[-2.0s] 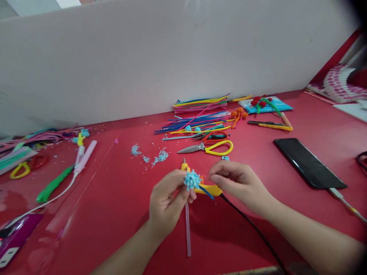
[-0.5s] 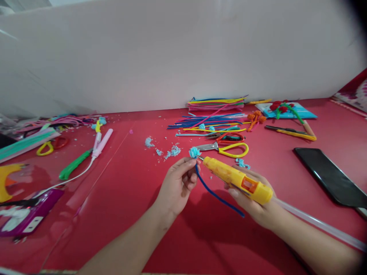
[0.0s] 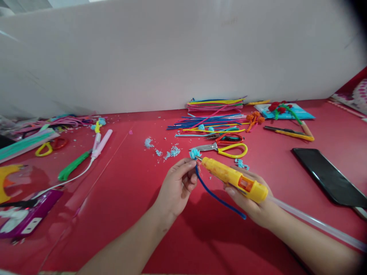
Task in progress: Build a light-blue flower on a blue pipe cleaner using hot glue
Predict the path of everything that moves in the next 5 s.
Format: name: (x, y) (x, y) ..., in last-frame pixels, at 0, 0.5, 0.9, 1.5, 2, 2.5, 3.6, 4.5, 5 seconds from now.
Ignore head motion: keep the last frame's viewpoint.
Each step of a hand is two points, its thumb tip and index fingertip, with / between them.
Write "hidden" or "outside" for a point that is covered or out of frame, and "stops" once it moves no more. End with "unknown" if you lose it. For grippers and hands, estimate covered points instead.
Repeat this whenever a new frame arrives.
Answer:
light-blue flower on blue pipe cleaner: (195, 155) (194, 155) (195, 155) (195, 155) (195, 155) (193, 154) (201, 159) (215, 172) (216, 172)
yellow hot glue gun: (235, 180) (235, 180) (235, 180) (235, 180) (235, 180) (231, 178) (220, 188) stops
left hand: (197, 163)/(195, 166) (196, 162)/(194, 166) (196, 163)/(194, 168) (196, 163)/(194, 167) (196, 163)/(194, 167) (194, 161)/(192, 165) (203, 168)/(203, 171) (217, 179)/(216, 185) (217, 179)/(216, 184)
right hand: (224, 186)/(229, 193) (224, 187)/(230, 194) (224, 187)/(229, 193) (224, 188)/(229, 195) (224, 188)/(229, 194) (223, 186)/(232, 194) (239, 167)/(236, 172) (225, 173)/(221, 174) (226, 173)/(223, 176)

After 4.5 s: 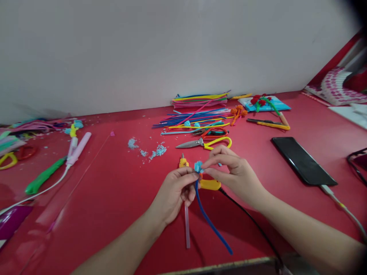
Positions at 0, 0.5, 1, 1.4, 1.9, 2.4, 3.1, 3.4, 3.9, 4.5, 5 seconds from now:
light-blue flower on blue pipe cleaner: (198, 168) (198, 168) (198, 168) (198, 168) (192, 174) (196, 178) (198, 168) (198, 170) (199, 172) stops
left hand: (200, 175)/(199, 181) (200, 175)/(199, 180) (200, 176)/(199, 181) (200, 175)/(198, 180) (187, 179)/(192, 184) (188, 182)/(196, 183) (199, 175)/(195, 183) (197, 175)/(196, 184) (199, 178)/(193, 185) stops
right hand: (207, 168)/(202, 170) (207, 169)/(205, 172) (209, 169)/(206, 172) (208, 168)/(205, 172) (206, 176)/(208, 182) (200, 186)/(204, 188) (213, 172)/(213, 169) (208, 173)/(205, 171) (209, 173)/(207, 178) (206, 173)/(207, 175) (208, 174)/(209, 179)

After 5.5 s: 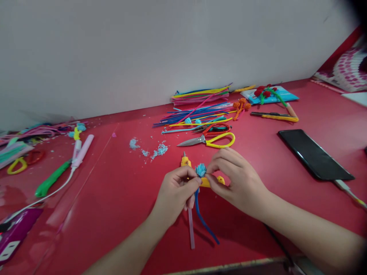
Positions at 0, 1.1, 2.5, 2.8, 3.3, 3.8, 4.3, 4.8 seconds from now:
light-blue flower on blue pipe cleaner: (201, 171) (201, 172) (197, 180) (198, 182) (198, 179) (198, 177) (179, 153) (171, 149)
yellow hot glue gun: (204, 183) (204, 183) (204, 183) (204, 183) (204, 183) (204, 183) (194, 182) (218, 154)
left hand: (200, 178)/(196, 186) (203, 179)/(199, 184) (188, 183)/(197, 180) (188, 186)/(198, 182) (189, 186)/(198, 180) (187, 182)/(196, 180) (181, 162)/(183, 168) (173, 158)/(173, 163)
right hand: (211, 173)/(211, 179) (210, 172)/(209, 176) (204, 189)/(206, 190) (205, 185)/(206, 190) (204, 184)/(207, 188) (205, 182)/(208, 187) (204, 189)/(198, 178) (217, 165)/(215, 160)

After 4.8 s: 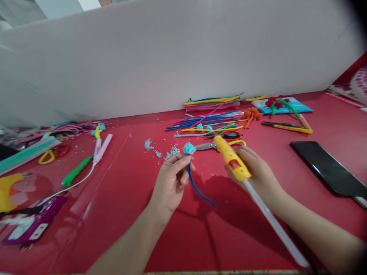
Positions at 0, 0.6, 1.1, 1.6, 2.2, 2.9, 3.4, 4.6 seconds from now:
light-blue flower on blue pipe cleaner: (189, 150) (192, 155) (192, 154) (192, 154) (193, 154) (194, 154) stops
yellow hot glue gun: (232, 159) (234, 177) (233, 176) (232, 177) (232, 181) (233, 183) (232, 182) (216, 186)
left hand: (190, 159)/(191, 163) (197, 162)/(193, 168) (197, 162)/(193, 167) (197, 161)/(194, 167) (197, 162)/(195, 167) (196, 163)/(193, 169) (197, 164)/(193, 168) (196, 161)/(195, 165)
right hand: (230, 169)/(229, 164) (221, 183)/(232, 192) (221, 183)/(232, 191) (221, 181)/(230, 190) (221, 186)/(227, 191) (222, 187)/(227, 193) (222, 186)/(229, 194) (236, 162)/(233, 163)

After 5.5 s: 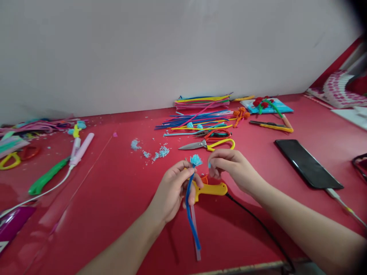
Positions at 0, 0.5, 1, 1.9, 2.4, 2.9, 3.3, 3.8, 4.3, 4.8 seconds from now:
light-blue flower on blue pipe cleaner: (196, 162) (200, 168) (200, 166) (194, 174) (184, 170) (201, 178) (200, 175) (198, 168) stops
left hand: (194, 169)/(193, 175) (200, 174)/(199, 177) (202, 173)/(199, 178) (191, 177)/(196, 175) (185, 174)/(188, 175) (197, 183)/(199, 171) (200, 181)/(201, 169) (199, 175)/(195, 165) (201, 175)/(196, 166) (202, 175)/(199, 166)
right hand: (213, 162)/(211, 167) (208, 165)/(205, 168) (210, 165)/(206, 167) (214, 169)/(211, 169) (204, 187)/(202, 164) (209, 174)/(204, 178) (212, 167)/(204, 171) (211, 167)/(209, 169) (211, 166)/(212, 173) (209, 165)/(210, 171)

